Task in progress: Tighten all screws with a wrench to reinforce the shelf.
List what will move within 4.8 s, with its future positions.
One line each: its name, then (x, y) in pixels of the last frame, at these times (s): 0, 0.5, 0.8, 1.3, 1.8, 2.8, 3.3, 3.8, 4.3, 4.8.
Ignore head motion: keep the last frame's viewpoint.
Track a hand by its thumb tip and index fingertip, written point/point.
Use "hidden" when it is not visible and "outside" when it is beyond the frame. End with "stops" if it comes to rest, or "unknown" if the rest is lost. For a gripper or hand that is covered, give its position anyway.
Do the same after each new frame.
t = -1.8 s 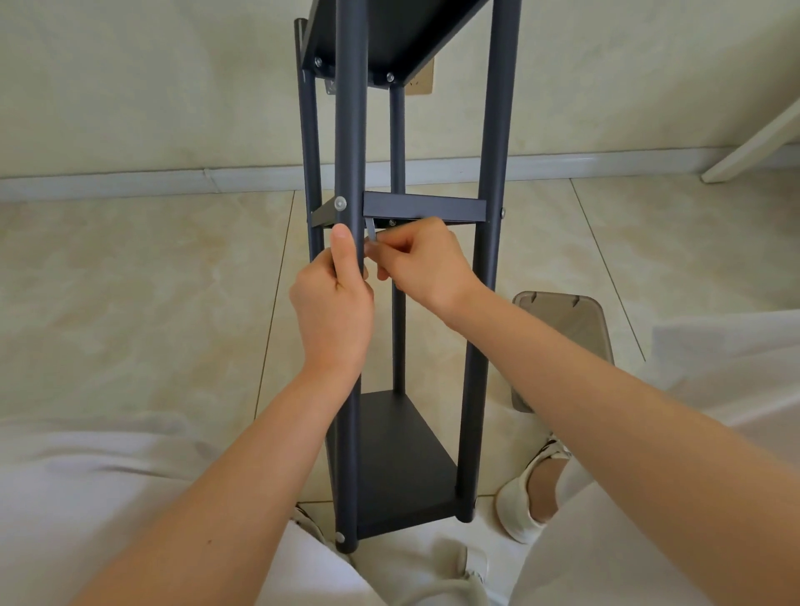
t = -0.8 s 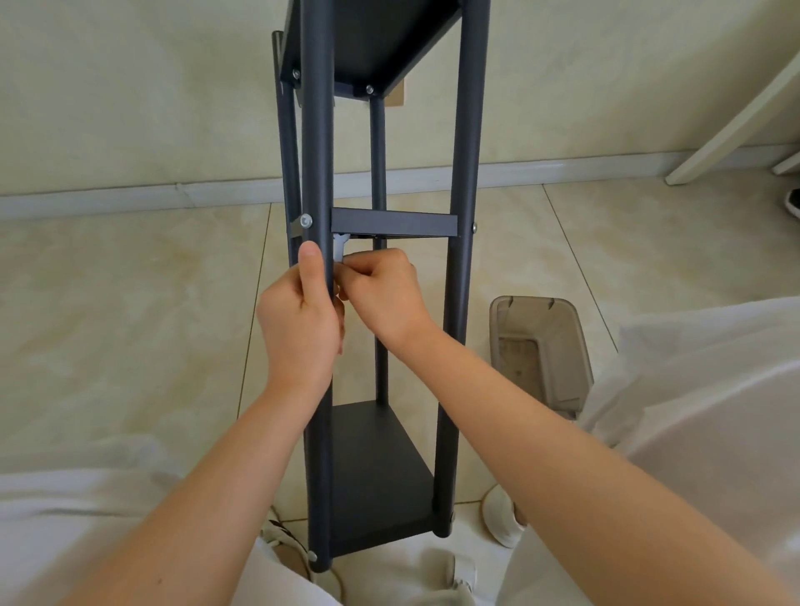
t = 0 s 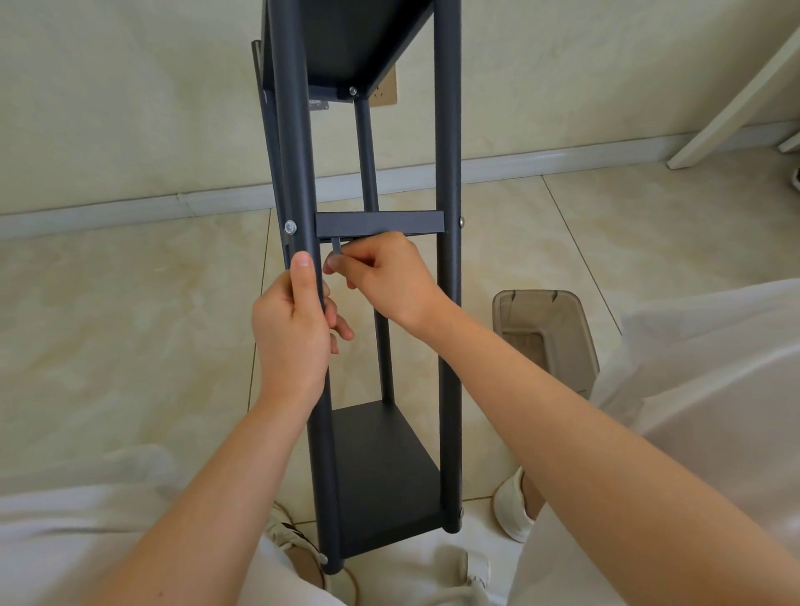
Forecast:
black three-tier shelf: (356, 227) (365, 229) (363, 226) (358, 225) (349, 226) (344, 227) (347, 228) (340, 228) (334, 226) (346, 226)
small silver wrench: (336, 247) (336, 251) (328, 246) (322, 241) (322, 255) (314, 253) (319, 250) (305, 247) (307, 246) (388, 269)
left hand: (296, 255)/(328, 305) (300, 254)/(340, 306) (294, 252)/(328, 309) (286, 249)/(325, 309) (278, 250)/(325, 312) (274, 251)/(322, 309) (276, 249)/(321, 310) (268, 252)/(312, 318) (262, 250)/(312, 313) (281, 242)/(323, 307)
right hand: (337, 255)/(333, 278) (341, 258)/(348, 293) (332, 256)/(337, 290) (330, 247)/(326, 266) (328, 271)/(337, 300) (324, 260)/(338, 287) (330, 255)/(335, 281) (318, 253)/(325, 288) (320, 251)/(327, 280) (396, 284)/(401, 317)

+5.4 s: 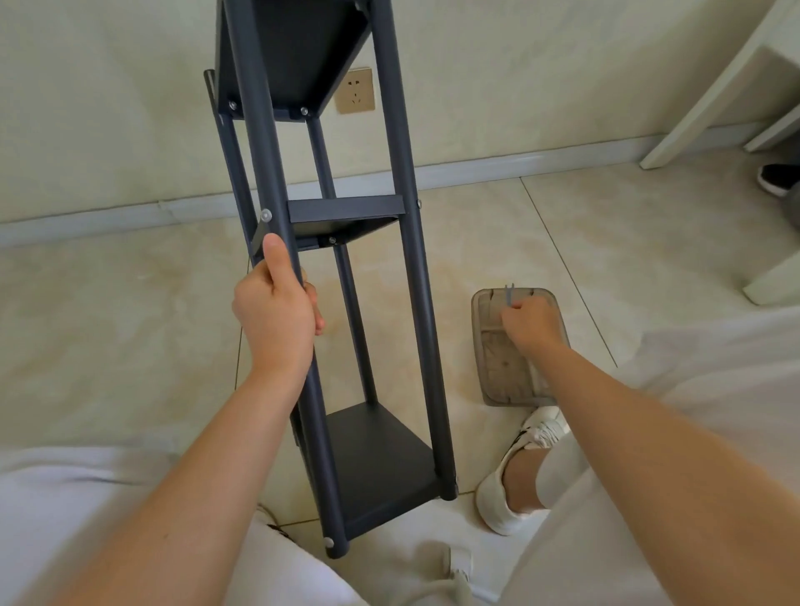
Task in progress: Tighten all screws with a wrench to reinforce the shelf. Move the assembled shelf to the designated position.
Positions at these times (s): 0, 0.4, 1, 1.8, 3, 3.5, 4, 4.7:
black three-tier shelf: (328, 219) (316, 224) (322, 225) (322, 236) (302, 214) (302, 208) (310, 193) (325, 162)
small silver wrench: (510, 297) (498, 330) (480, 379) (480, 379) (480, 379) (480, 379) (480, 379) hidden
left hand: (263, 236)/(298, 297) (247, 241)/(289, 298) (272, 244)/(295, 306) (280, 265)/(292, 313) (265, 281)/(259, 278) (360, 215)/(354, 217) (427, 208)/(424, 191) (189, 95)/(135, 81)
right hand: (513, 311)/(509, 327) (527, 342)/(524, 346) (487, 298)/(487, 310) (387, 172)/(387, 179) (383, 128)/(385, 164) (410, 111)/(423, 84) (349, 98)/(347, 88) (404, 62)/(403, 58)

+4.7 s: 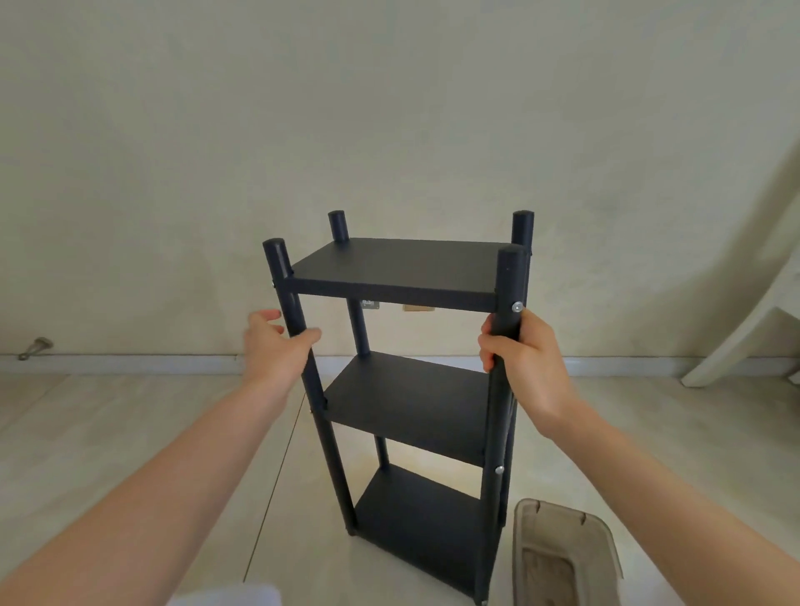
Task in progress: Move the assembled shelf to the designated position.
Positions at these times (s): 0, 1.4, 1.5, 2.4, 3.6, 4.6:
black three-tier shelf: (412, 400) (371, 198) (354, 149) outside outside outside
left hand: (315, 325)/(281, 311) (260, 161)/(259, 187) (235, 120)/(235, 139) outside outside outside
right hand: (482, 338)/(483, 340) (440, 133)/(445, 137) (430, 89)/(433, 93) outside outside outside

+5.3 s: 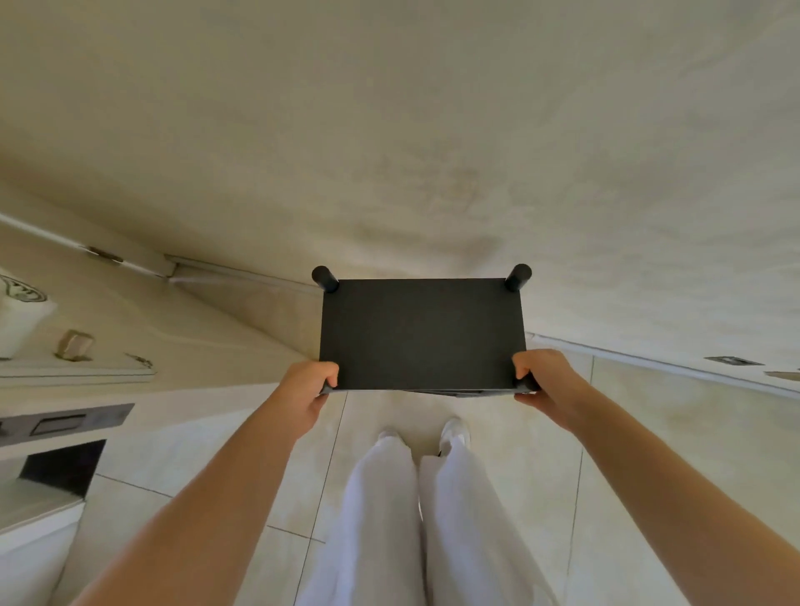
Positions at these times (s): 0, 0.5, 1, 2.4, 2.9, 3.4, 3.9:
black three-tier shelf: (422, 340) (425, 337) (422, 356) (417, 314) (384, 305) stops
left hand: (333, 388)/(327, 380) (348, 377)/(352, 370) (351, 395)/(357, 384) (369, 288)/(354, 282) (338, 280)/(323, 276) stops
right hand: (518, 378)/(515, 369) (499, 377)/(497, 366) (493, 399)/(491, 385) (464, 306)/(489, 302) (431, 299)/(456, 292) stops

